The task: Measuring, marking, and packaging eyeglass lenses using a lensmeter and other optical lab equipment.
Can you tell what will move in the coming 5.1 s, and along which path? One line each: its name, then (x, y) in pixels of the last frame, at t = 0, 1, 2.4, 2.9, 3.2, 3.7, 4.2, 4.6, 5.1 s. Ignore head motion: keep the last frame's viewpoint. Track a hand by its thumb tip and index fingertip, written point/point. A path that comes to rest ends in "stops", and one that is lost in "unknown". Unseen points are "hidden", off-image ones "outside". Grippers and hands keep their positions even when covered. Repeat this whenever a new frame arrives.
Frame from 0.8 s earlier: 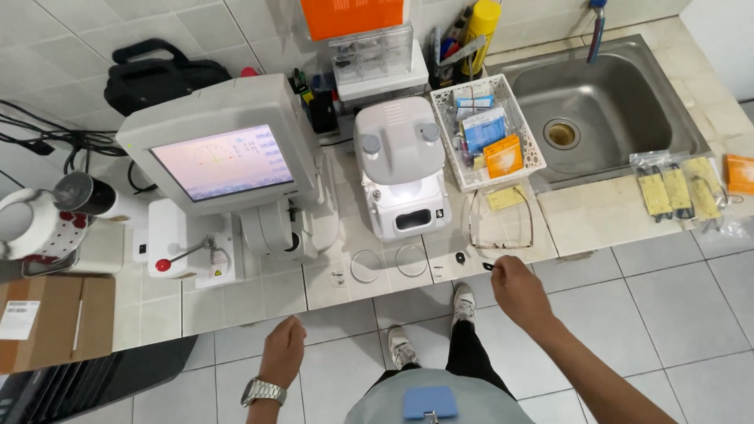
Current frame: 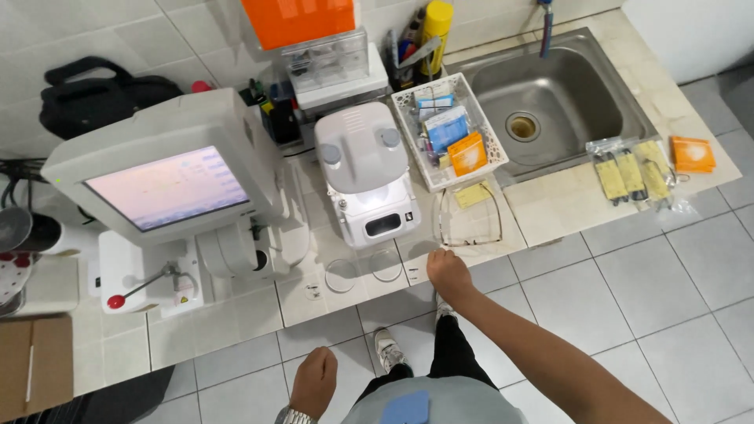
small black lens block: hidden (707, 199) hidden hidden hidden hidden hidden (32, 360) hidden
white roll of red adhesive pads: (9, 273) (9, 273) (9, 273) (9, 273) (9, 273) (9, 273) (9, 273) (9, 273) outside
left hand: (329, 356)/(328, 373) (407, 276)/(419, 285) (404, 275)/(411, 271) (334, 319)/(334, 295) (276, 313)/(276, 300) (236, 329)/(259, 327) (35, 360)/(60, 350) (17, 340)/(35, 329) outside
right hand: (450, 263)/(440, 268) (686, 183)/(701, 176) unknown

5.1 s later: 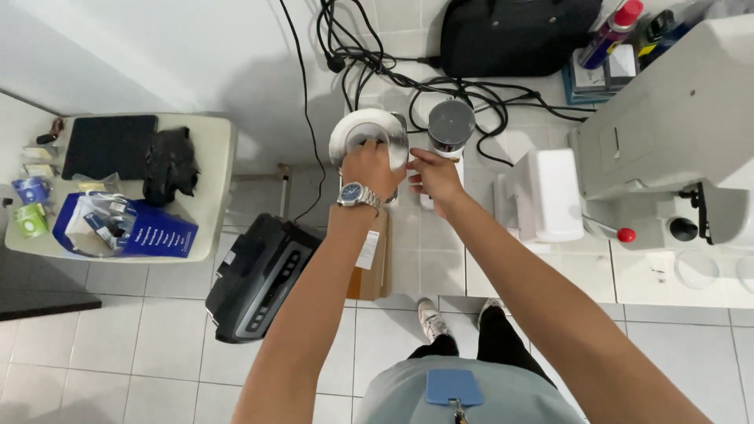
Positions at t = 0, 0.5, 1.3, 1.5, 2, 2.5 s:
left hand: (402, 163)/(382, 155) (393, 177)/(379, 162) (394, 180)/(377, 170) (393, 183)/(377, 169) (391, 182)/(376, 173) (389, 185)/(374, 176)
right hand: (415, 163)/(412, 153) (402, 180)/(402, 177) (402, 173)/(399, 176) (403, 176)/(403, 177) stops

